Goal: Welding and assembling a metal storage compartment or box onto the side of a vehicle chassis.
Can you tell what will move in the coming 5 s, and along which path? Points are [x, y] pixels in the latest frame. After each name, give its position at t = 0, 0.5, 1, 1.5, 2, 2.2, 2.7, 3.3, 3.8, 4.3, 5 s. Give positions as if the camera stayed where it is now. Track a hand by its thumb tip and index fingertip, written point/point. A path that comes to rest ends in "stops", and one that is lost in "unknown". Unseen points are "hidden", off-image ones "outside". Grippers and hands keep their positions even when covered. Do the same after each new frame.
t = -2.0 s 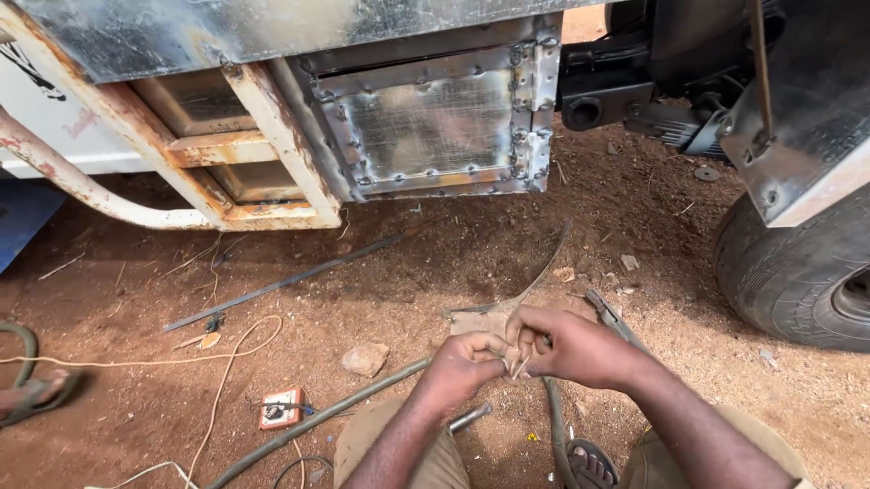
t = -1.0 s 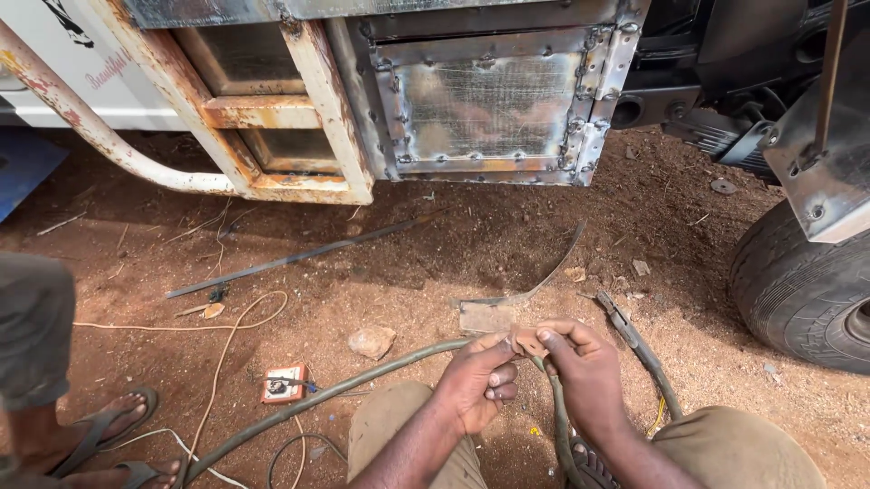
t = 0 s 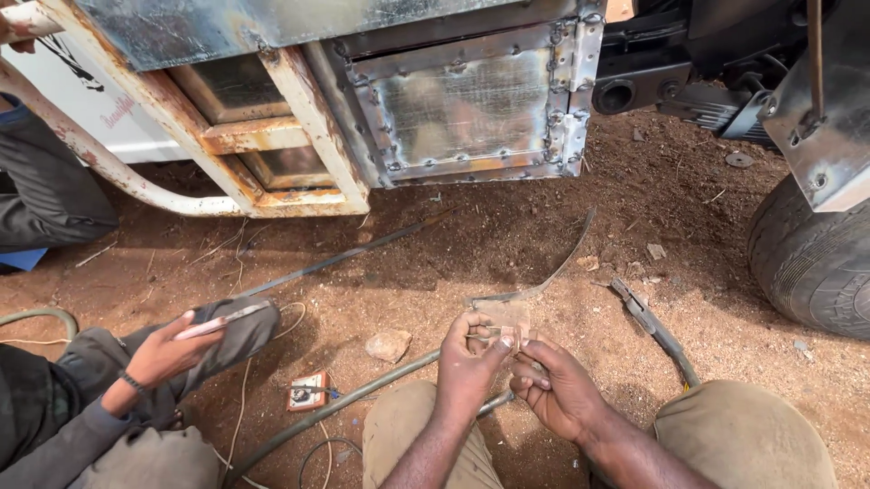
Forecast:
small metal latch brackets with bolt: [518, 340] [517, 346] [522, 345] [523, 352] [522, 349] [528, 347] [521, 352] [513, 360] [518, 363] [524, 366] [523, 372]
small steel nut: hidden hidden hidden hidden hidden hidden hidden hidden [591, 353] [555, 358] [535, 375]
left hand: [509, 342]/[496, 326] [488, 352]/[486, 322] [504, 356]/[485, 329] [502, 360]/[487, 344] [494, 353]/[476, 344] [498, 357]/[484, 344] [496, 357]/[483, 350] [497, 356]/[483, 350] [501, 362]/[486, 352] [501, 364]/[490, 352] [512, 375]/[495, 361]
right hand: [527, 342]/[521, 343] [526, 354]/[520, 359] [534, 352]/[525, 351] [538, 354]/[541, 360] [533, 355]/[539, 360] [537, 352]/[541, 360] [529, 354]/[533, 360] [530, 367]/[528, 344] [580, 364]/[569, 350] [574, 373]/[568, 362] [549, 388]/[543, 367]

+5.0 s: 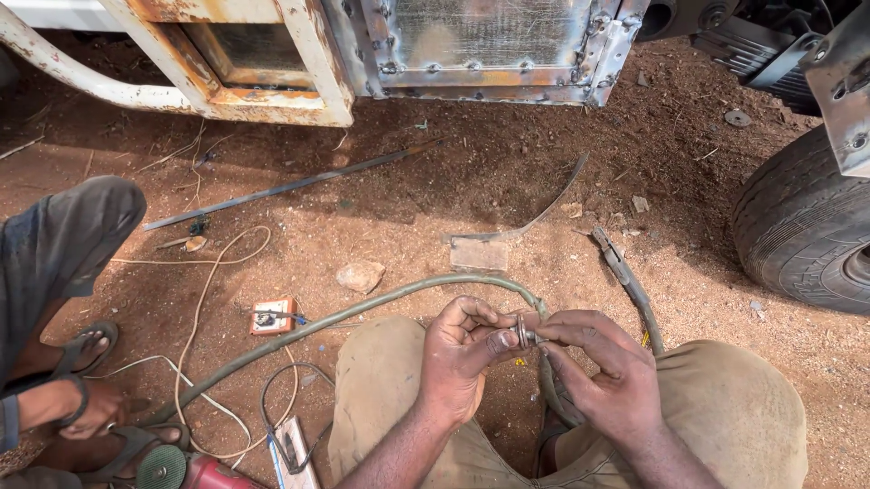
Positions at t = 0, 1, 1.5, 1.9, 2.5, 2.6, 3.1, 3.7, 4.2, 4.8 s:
small metal latch brackets with bolt: [521, 333] [536, 339] [537, 343] [534, 344] [536, 348] [533, 347] [536, 344] [533, 343] [476, 249] [352, 25]
small steel nut: [534, 337] [552, 343] [552, 347] [548, 351] [551, 355] [548, 351] [549, 348] [548, 345] [490, 255] hidden
left hand: [509, 335]/[490, 318] [523, 348]/[510, 329] [521, 350]/[505, 338] [519, 350]/[501, 338] [519, 349]/[501, 340] [519, 349]/[499, 340] [521, 349]/[502, 340] [521, 346]/[506, 334] [473, 265]/[460, 254] [363, 55]/[345, 32]
right hand: [547, 351]/[545, 330] [555, 353]/[560, 331] [552, 357]/[555, 336] [553, 357]/[554, 337] [554, 363]/[556, 339] [554, 361]/[555, 339] [543, 365]/[553, 338] [544, 362]/[547, 325] [479, 273]/[484, 240] [363, 45]/[362, 23]

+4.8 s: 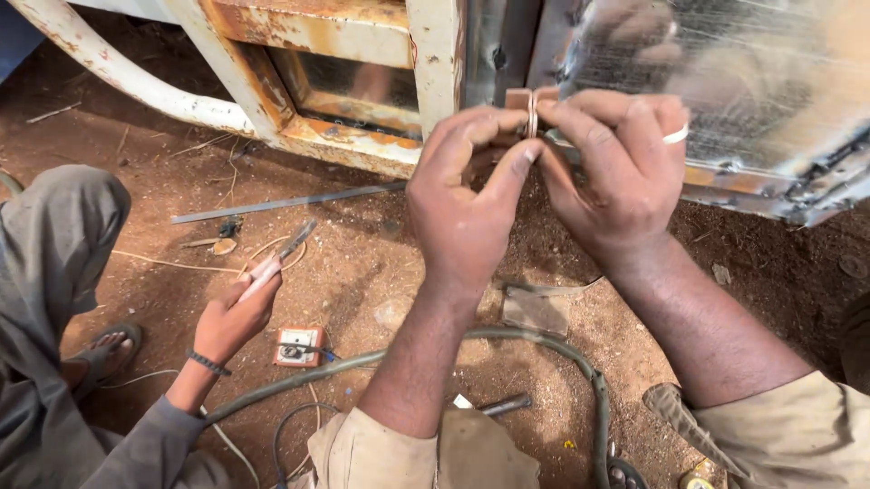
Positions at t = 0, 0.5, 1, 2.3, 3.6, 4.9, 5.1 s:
small metal latch brackets with bolt: [530, 111] [528, 82] [533, 79] [537, 82] [529, 93] [565, 445] [571, 451]
left hand: [532, 149]/[520, 120] [524, 116]/[521, 68] [527, 108]/[520, 62] [523, 101]/[527, 72] [508, 104]/[515, 85] [572, 458]/[553, 401] [571, 472]/[557, 409]
right hand: [532, 134]/[548, 115] [553, 112]/[557, 77] [561, 92]/[555, 72] [597, 110]/[606, 101] [737, 381]/[741, 358] [584, 460]/[572, 436] [586, 468]/[579, 434]

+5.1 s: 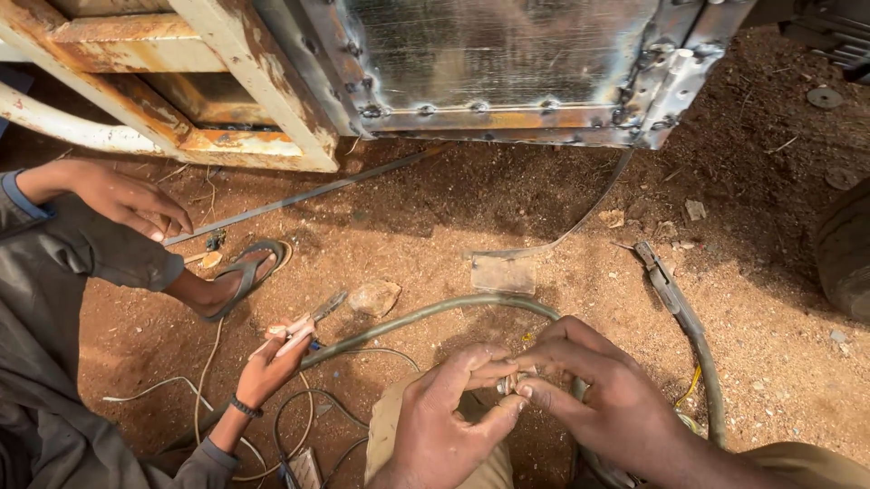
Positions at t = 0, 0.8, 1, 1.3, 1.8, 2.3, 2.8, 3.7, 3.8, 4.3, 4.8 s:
small metal latch brackets with bolt: [513, 384] [522, 386] [526, 386] [524, 386] [524, 387] [524, 388] [523, 387] [504, 333] [476, 322] [437, 330] [442, 339]
left hand: [514, 403]/[495, 349] [522, 409]/[501, 352] [522, 409]/[498, 352] [522, 408]/[497, 355] [524, 410]/[501, 356] [520, 411]/[499, 355] [525, 410]/[500, 356] [492, 345]/[483, 308] [472, 323]/[466, 293] [435, 332]/[432, 308] [435, 338]/[432, 317]
right hand: [530, 398]/[520, 367] [543, 402]/[535, 374] [544, 405]/[538, 377] [545, 405]/[535, 374] [544, 412]/[533, 384] [546, 408]/[537, 392] [549, 410]/[537, 389] [526, 325]/[521, 328] [516, 317]/[515, 322] [510, 351]/[511, 356] [453, 338]/[451, 338]

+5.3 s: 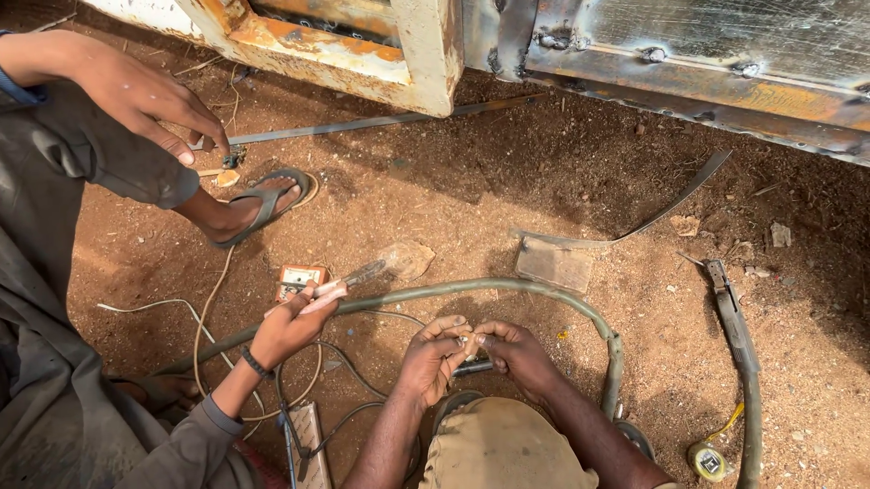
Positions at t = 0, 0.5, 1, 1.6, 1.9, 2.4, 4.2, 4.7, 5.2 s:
small metal latch brackets with bolt: [469, 342] [487, 335] [486, 354] [451, 245] [469, 235] [490, 224] outside outside outside
welding electrode holder with rod: [731, 316] [731, 316] [731, 316] [698, 313] [711, 328] [727, 321] hidden outside [862, 91]
left hand: [459, 341]/[462, 319] [471, 349]/[473, 338] [478, 355]/[481, 355] [447, 253]/[444, 237] [451, 235]/[458, 223] [477, 232]/[459, 222] outside [326, 268]/[342, 261] [320, 267]/[336, 257]
right hand: [483, 338]/[475, 336] [505, 330]/[495, 330] [500, 346]/[494, 345] [683, 316]/[688, 296] [676, 356]/[697, 333] [707, 355]/[740, 338] unknown

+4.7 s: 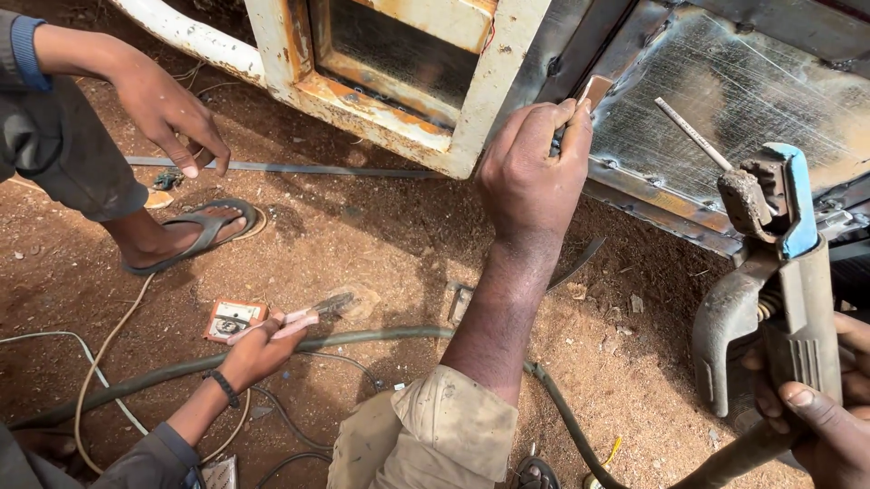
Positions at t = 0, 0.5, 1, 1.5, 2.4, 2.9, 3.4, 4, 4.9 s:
small metal latch brackets with bolt: [591, 94] [567, 92] [534, 90] [478, 63] [507, 81] [507, 91] [493, 94] [485, 89] hidden
welding electrode holder with rod: [788, 285] [756, 255] [763, 254] [758, 241] [743, 191] [732, 195] [717, 186] [705, 178] [704, 175]
left hand: [273, 315]/[288, 308] [266, 312]/[283, 304] [259, 316]/[282, 311] [249, 318]/[270, 311] [276, 350]/[290, 345] [280, 325]/[289, 319] [283, 335]/[282, 328] [278, 340]/[277, 335] [275, 333]/[288, 332]
right hand: [788, 384]/[798, 333] [781, 346]/[795, 279] [792, 348]/[805, 281] [791, 336]/[800, 269] [800, 294]/[808, 215] [756, 309]/[778, 240] [758, 289]/[769, 223] [749, 285]/[761, 223] [743, 285]/[766, 217]

